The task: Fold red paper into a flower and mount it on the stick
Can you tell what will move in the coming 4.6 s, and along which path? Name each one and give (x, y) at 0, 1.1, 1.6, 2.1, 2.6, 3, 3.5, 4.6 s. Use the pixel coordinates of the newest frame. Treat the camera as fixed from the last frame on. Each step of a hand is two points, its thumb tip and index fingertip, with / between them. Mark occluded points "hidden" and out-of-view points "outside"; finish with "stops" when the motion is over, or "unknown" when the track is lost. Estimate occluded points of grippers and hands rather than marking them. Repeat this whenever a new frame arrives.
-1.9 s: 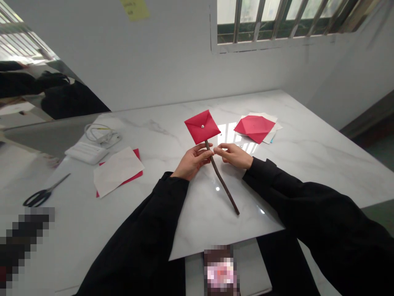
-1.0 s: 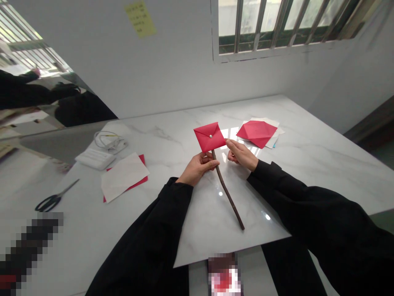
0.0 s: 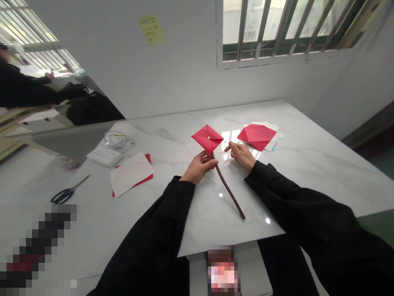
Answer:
red folded paper flower: (207, 139) (204, 134) (206, 133) (208, 135) (208, 136) (209, 136) (194, 132) (192, 146)
brown wooden stick: (225, 185) (211, 182) (210, 181) (210, 187) (208, 186) (209, 187) (212, 175) (222, 185)
small metal thumbtack: (209, 137) (205, 133) (206, 132) (209, 135) (209, 135) (210, 136) (195, 131) (192, 145)
left hand: (219, 162)/(214, 156) (209, 156)/(206, 151) (209, 155)/(206, 150) (209, 157)/(207, 152) (210, 158)/(207, 154) (211, 158)/(207, 154) (205, 154)/(202, 150) (193, 149)/(191, 150)
right hand: (229, 140)/(226, 152) (222, 136)/(220, 143) unknown

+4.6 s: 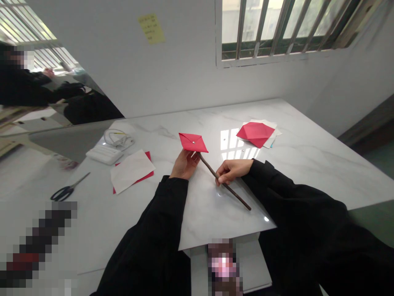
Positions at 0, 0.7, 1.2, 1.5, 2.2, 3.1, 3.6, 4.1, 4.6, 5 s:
red folded paper flower: (193, 143) (207, 149) (209, 150) (209, 150) (209, 150) (215, 143) (215, 145) (213, 149) stops
brown wooden stick: (223, 181) (229, 195) (224, 202) (225, 201) (225, 204) (220, 197) stops
small metal thumbtack: (193, 141) (208, 149) (209, 150) (209, 150) (209, 150) (216, 142) (215, 143) (212, 149) stops
left hand: (194, 146)/(192, 147) (205, 148)/(208, 149) (205, 148)/(208, 151) (206, 149)/(208, 151) (207, 151)/(208, 152) (207, 152)/(204, 147) (200, 142)/(203, 141) (212, 152)/(209, 147) stops
right hand: (218, 183)/(219, 186) (212, 152)/(211, 154) (213, 153)/(212, 154) (212, 155)/(211, 153) (213, 154)/(212, 154) (217, 150)/(218, 147) (218, 152)/(217, 146) (216, 152)/(214, 149) (214, 152)/(214, 148) (218, 147)/(221, 136)

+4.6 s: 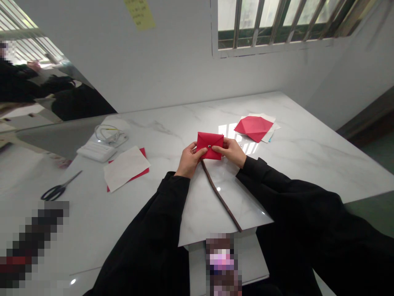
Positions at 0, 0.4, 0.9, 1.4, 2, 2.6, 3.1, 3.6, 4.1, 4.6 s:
small metal thumbtack: (209, 146) (208, 147) (209, 148) (209, 149) (225, 143) hidden hidden hidden hidden hidden
right hand: (211, 147)/(211, 143) (215, 143)/(218, 131) (211, 149)/(211, 144) (210, 150)/(210, 148) (226, 141)/(227, 142) (218, 140)/(217, 134) (217, 144)/(216, 145) (213, 144)/(216, 137) (217, 148)/(218, 135) (220, 142)/(220, 144)

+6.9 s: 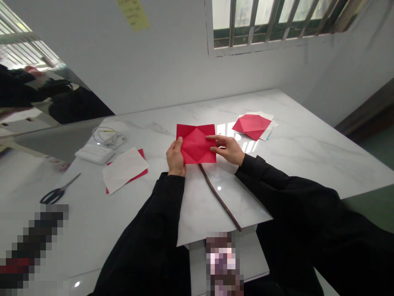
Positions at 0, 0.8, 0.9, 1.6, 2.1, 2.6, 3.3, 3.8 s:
red folded paper flower: (196, 144) (140, 139) (91, 136) (122, 168) stops
brown wooden stick: (215, 193) (215, 193) (215, 193) (215, 193) (215, 193) (212, 193) (207, 191) (207, 191)
creased red paper sheet: (252, 126) (252, 126) (252, 126) (252, 126) (250, 124) (247, 120) (202, 127) (196, 138)
left hand: (182, 137)/(184, 140) (125, 141)/(120, 130) (105, 148)/(85, 128) (142, 168)/(137, 158) (191, 139)/(195, 134) (201, 156)/(204, 153) (200, 141)/(196, 131) (191, 139)/(189, 137)
right hand: (210, 149)/(206, 136) (213, 144)/(210, 137) (214, 143)/(210, 138) (227, 132)/(222, 129) (239, 132)/(241, 121) (249, 121)/(247, 121) (217, 119)/(217, 117) (208, 140)/(207, 140)

